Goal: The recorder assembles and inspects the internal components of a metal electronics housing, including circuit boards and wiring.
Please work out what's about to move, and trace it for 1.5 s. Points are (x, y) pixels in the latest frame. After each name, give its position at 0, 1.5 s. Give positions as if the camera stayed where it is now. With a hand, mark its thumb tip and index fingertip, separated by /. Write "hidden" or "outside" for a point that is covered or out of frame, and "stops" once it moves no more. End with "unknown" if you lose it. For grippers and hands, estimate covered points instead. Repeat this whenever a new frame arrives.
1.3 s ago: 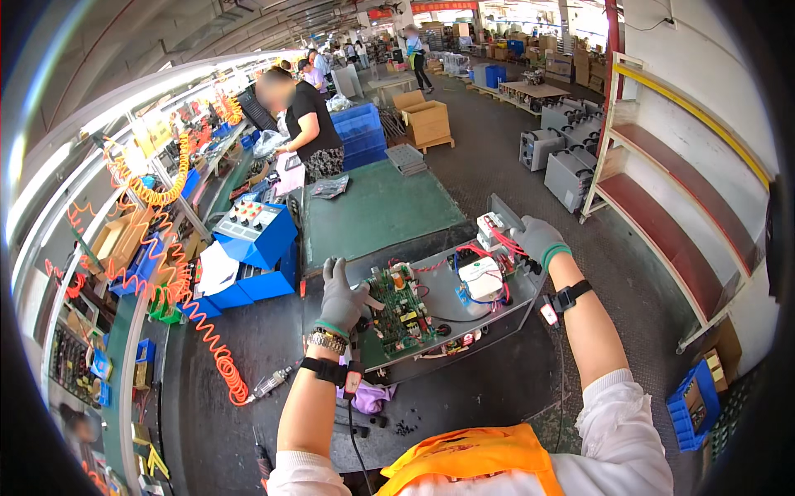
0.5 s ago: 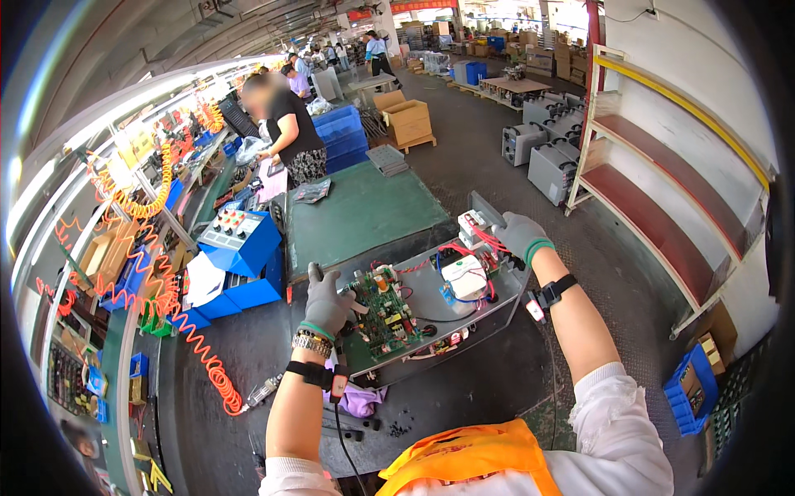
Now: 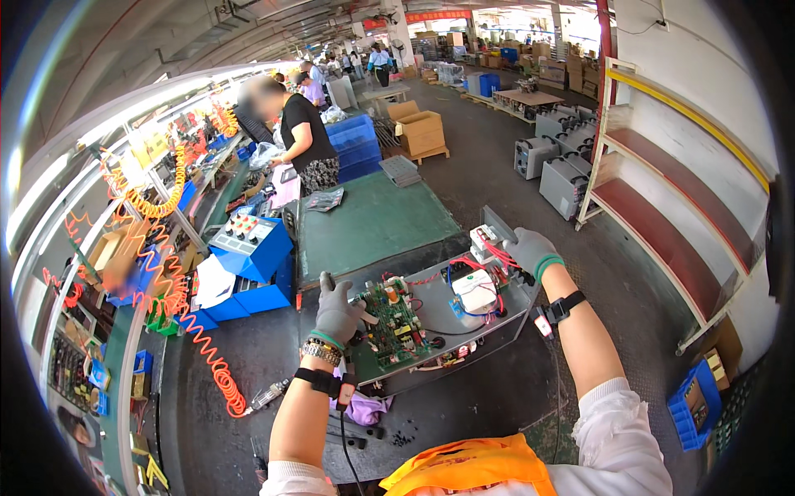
left hand: (361, 305)/(348, 284) (375, 297)/(363, 282)

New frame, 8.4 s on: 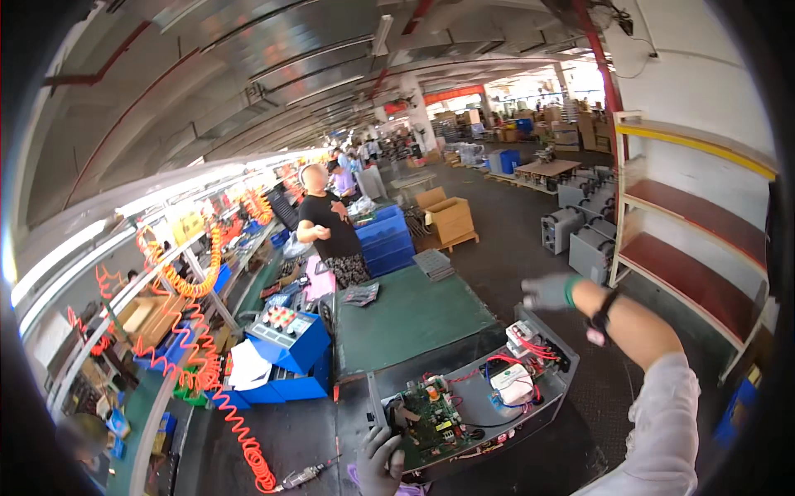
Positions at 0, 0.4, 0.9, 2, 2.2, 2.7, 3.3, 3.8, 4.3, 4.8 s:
open metal electronics housing with circuit boards and wiring: (475, 407) (476, 404) (476, 408) (479, 403) (476, 407) (469, 407) (473, 406) (468, 410) (471, 404) (486, 418)
left hand: (401, 454)/(396, 438) (412, 444)/(412, 438) (409, 444)/(409, 438) (403, 440)/(405, 433) (404, 435)/(406, 425) (388, 394)/(382, 371) (372, 378)/(369, 356) (372, 374)/(371, 363) (376, 382)/(373, 370) (381, 409)/(381, 389)
right hand: (527, 304)/(525, 283) (546, 341)/(545, 313) (547, 339)/(548, 314) (544, 332)/(551, 328) (542, 332)/(548, 327) (545, 333)/(552, 329) (545, 330)/(550, 325) (538, 336)/(546, 331) (542, 344)/(547, 342) (565, 362)/(571, 355)

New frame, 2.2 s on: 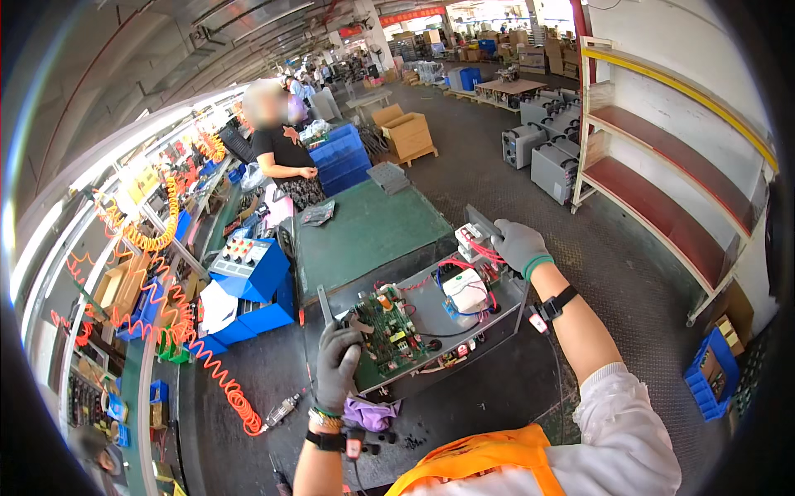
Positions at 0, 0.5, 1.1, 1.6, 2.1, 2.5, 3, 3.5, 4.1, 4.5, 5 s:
open metal electronics housing with circuit boards and wiring: (430, 316) (427, 317) (431, 317) (426, 321) (428, 314) (443, 328) (450, 342) stops
left hand: (358, 349)/(360, 338) (346, 309)/(337, 286) (330, 294)/(325, 272) (328, 289)/(327, 279) (332, 297)/(329, 286) (336, 324)/(334, 303) (345, 354)/(325, 319) (357, 388)/(334, 349) (376, 418)/(374, 383) (389, 430)/(381, 402) (391, 431)/(386, 405)
right hand: (496, 238)/(503, 233) (499, 238)/(508, 236) (499, 235)/(505, 231) (492, 242)/(502, 237) (497, 251)/(504, 249) (523, 270)/(530, 264) (548, 294)/(549, 278) (563, 306)/(569, 285) (564, 302)/(566, 285) (568, 307)/(570, 291) (572, 309)/(574, 293)

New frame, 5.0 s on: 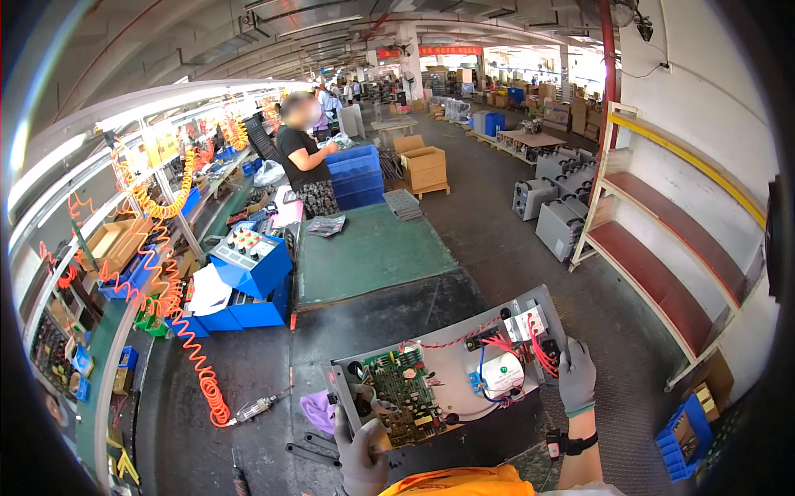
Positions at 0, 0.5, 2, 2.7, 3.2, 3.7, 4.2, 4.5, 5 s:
open metal electronics housing with circuit boards and wiring: (451, 376) (450, 377) (439, 348) (437, 343) (434, 342) (430, 338) (432, 340) (433, 341) (441, 357)
left hand: (375, 449)/(375, 422) (379, 449)/(382, 426) (351, 379)/(357, 361) (343, 343)/(346, 336) (341, 339)/(343, 331) (333, 340)/(335, 330) (334, 344)/(336, 331) (331, 345)/(331, 328) (336, 400)/(331, 381)
right hand: (565, 355)/(569, 340) (570, 358)/(576, 360) (538, 337)/(552, 322) (522, 302)/(522, 278) (512, 301)/(516, 294) (509, 301)/(513, 296) (508, 302)/(514, 296) (509, 305)/(516, 297) (527, 350)/(532, 328)

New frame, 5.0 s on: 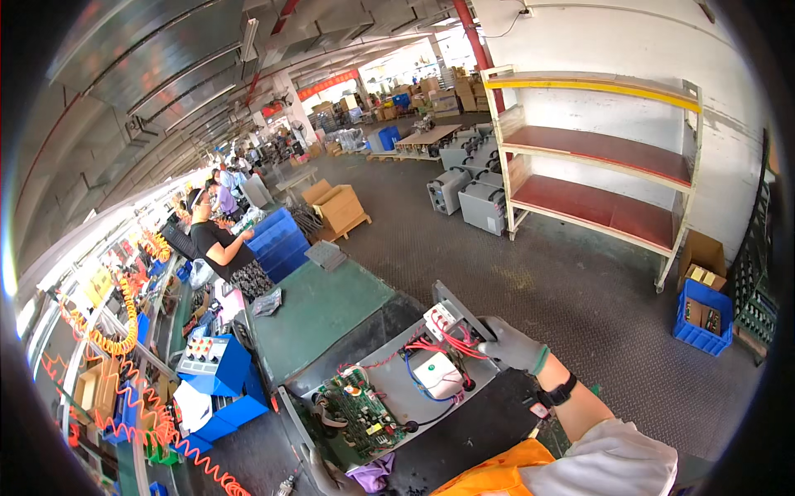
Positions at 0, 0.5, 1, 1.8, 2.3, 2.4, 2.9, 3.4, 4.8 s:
open metal electronics housing with circuit boards and wiring: (397, 392) (411, 415) (414, 417) (417, 416) stops
left hand: (328, 464)/(316, 450) outside outside/(345, 495) outside/(335, 487) outside/(340, 495) outside/(339, 495) outside/(339, 494) outside/(340, 494) outside
right hand: (478, 349)/(475, 325) (531, 385)/(521, 355) (541, 393)/(533, 366) (551, 386)/(544, 364) (551, 387)/(546, 368) (550, 387)/(545, 368) (548, 386)/(545, 368) (550, 387)/(545, 368) (553, 394)/(546, 374)

